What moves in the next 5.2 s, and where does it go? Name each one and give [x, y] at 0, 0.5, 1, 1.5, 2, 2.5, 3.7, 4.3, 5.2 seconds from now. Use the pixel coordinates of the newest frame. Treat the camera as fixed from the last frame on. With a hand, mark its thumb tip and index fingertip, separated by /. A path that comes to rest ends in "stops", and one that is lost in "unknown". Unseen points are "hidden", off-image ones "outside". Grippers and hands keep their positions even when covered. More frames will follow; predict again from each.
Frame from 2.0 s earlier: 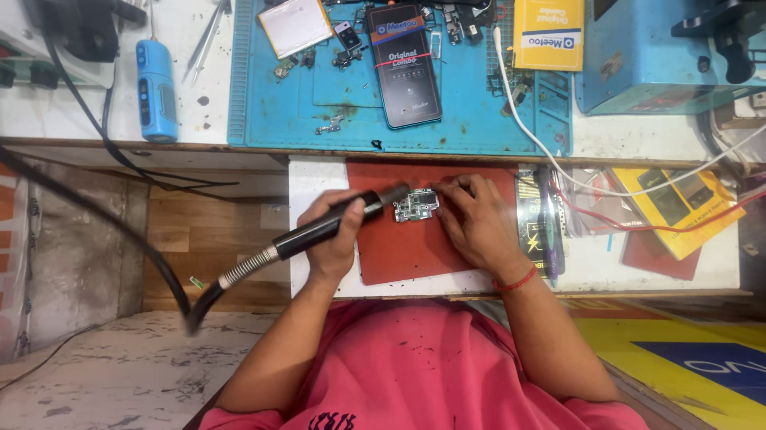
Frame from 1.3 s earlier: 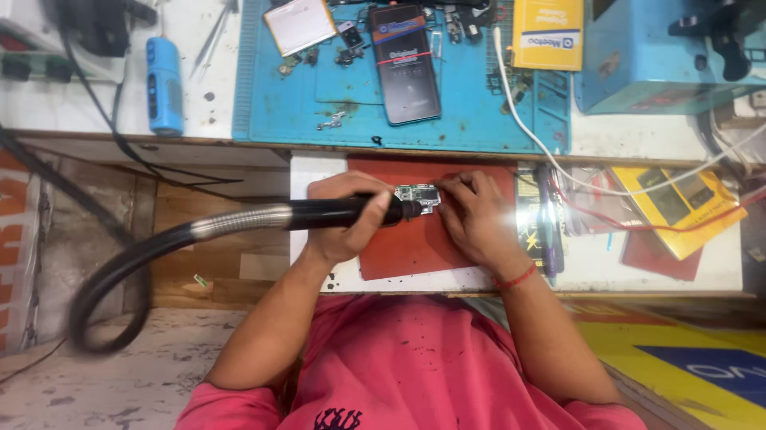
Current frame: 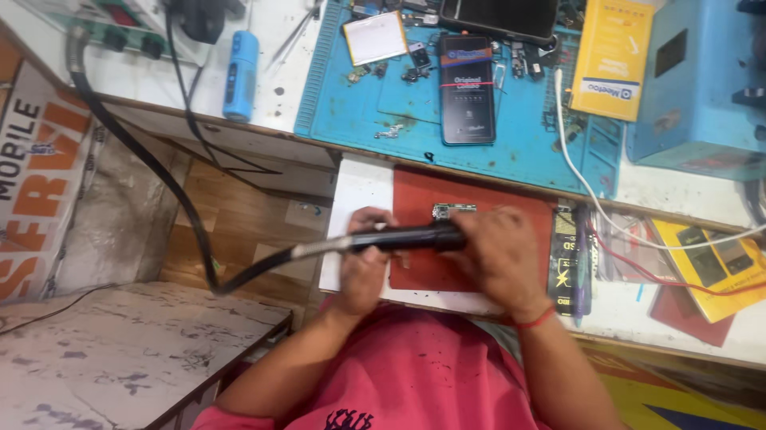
black hot air gun with hose: [409, 238] [168, 38] [192, 20] [207, 38] stops
small phone circuit board: [454, 215] [454, 215] [454, 215] [454, 215] [473, 228] stops
purple cleaning brush: [583, 265] [583, 265] [583, 265] [552, 257] [523, 250] [497, 244] [496, 222] [483, 250] [473, 252]
left hand: [377, 244]/[379, 215] [153, 102]/[152, 78] [182, 43]/[212, 46] [406, 178]/[397, 167] [472, 248]/[464, 213] [459, 250]/[461, 214] [462, 249]/[460, 210] stops
right hand: [445, 249]/[450, 209] [499, 269]/[547, 239] [499, 279]/[530, 253] [596, 258]/[603, 261] [599, 271]/[616, 270] [507, 279]/[496, 237] [502, 280]/[492, 233] [504, 274]/[487, 235] [502, 280]/[482, 240]

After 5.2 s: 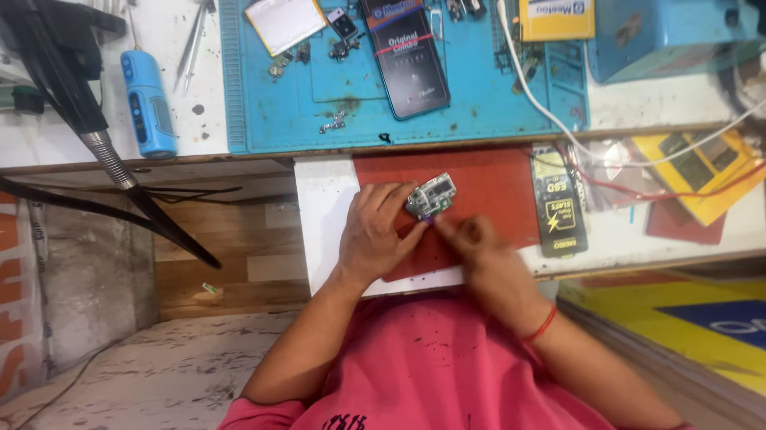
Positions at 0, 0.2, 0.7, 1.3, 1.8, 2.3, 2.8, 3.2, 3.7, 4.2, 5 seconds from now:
purple cleaning brush: [434, 223] [439, 221] [442, 207] [451, 200] [446, 223] [444, 205] [443, 211] [455, 183] [455, 183] [455, 184] [450, 209]
right hand: [474, 242]/[444, 207] [478, 251]/[450, 211] [475, 249]/[448, 210] [481, 235]/[451, 198] [476, 274]/[455, 220] [475, 245]/[447, 206] [480, 242]/[452, 196] [481, 239]/[457, 198] [479, 239]/[454, 200] [480, 241]/[453, 202] [489, 243]/[462, 198]

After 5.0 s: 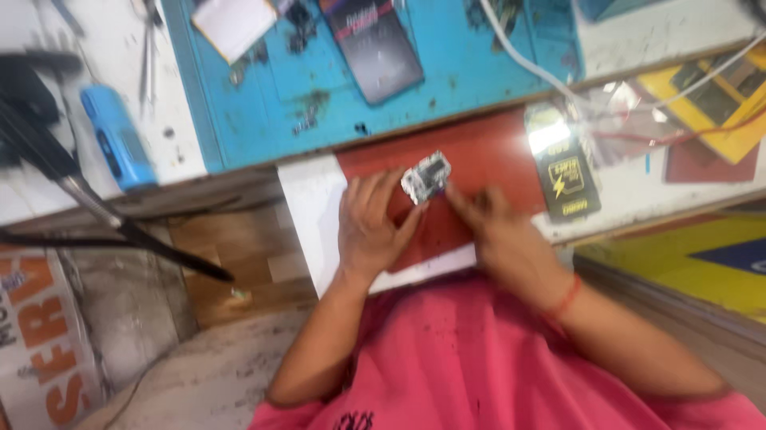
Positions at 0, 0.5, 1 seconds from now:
right hand: [485, 221]/[451, 177] [481, 222]/[445, 185] [477, 224]/[437, 189]

